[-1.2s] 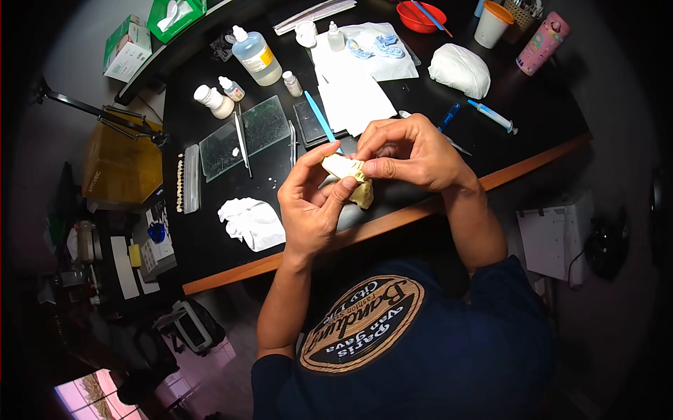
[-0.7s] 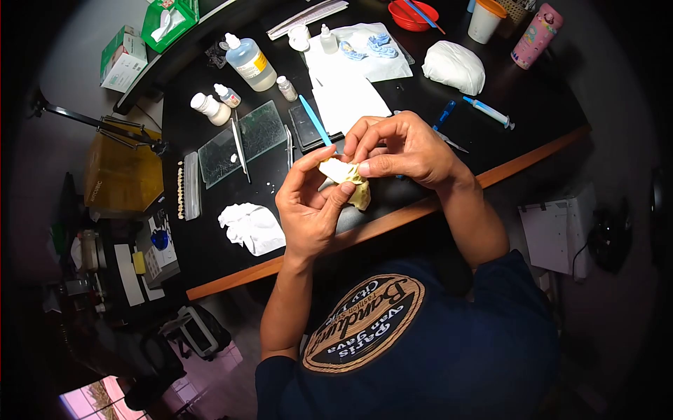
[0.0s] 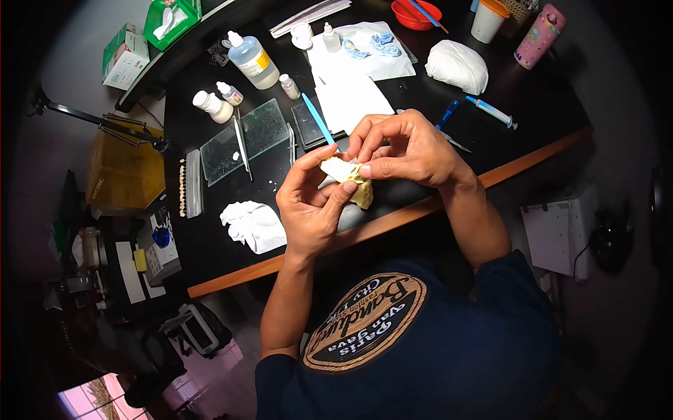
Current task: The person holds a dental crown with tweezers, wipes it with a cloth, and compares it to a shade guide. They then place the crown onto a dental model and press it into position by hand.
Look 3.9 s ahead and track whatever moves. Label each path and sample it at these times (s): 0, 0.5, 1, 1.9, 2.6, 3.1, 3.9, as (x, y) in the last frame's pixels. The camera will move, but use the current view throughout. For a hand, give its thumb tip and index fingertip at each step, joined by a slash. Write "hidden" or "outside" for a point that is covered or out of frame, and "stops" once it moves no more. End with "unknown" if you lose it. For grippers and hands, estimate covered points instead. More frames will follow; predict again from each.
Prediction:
small pale yellow dental model: (343, 170) (329, 154) (311, 126) (322, 137) stops
left hand: (353, 182)/(333, 145) (327, 169)/(313, 139) (309, 133)/(305, 116) (317, 145)/(316, 136) (323, 149)/(318, 139) (311, 140)/(316, 132) (314, 143)/(318, 137)
right hand: (364, 176)/(359, 167) (346, 169)/(334, 146) (328, 138)/(313, 114) (330, 140)/(314, 123) (332, 142)/(316, 124) stops

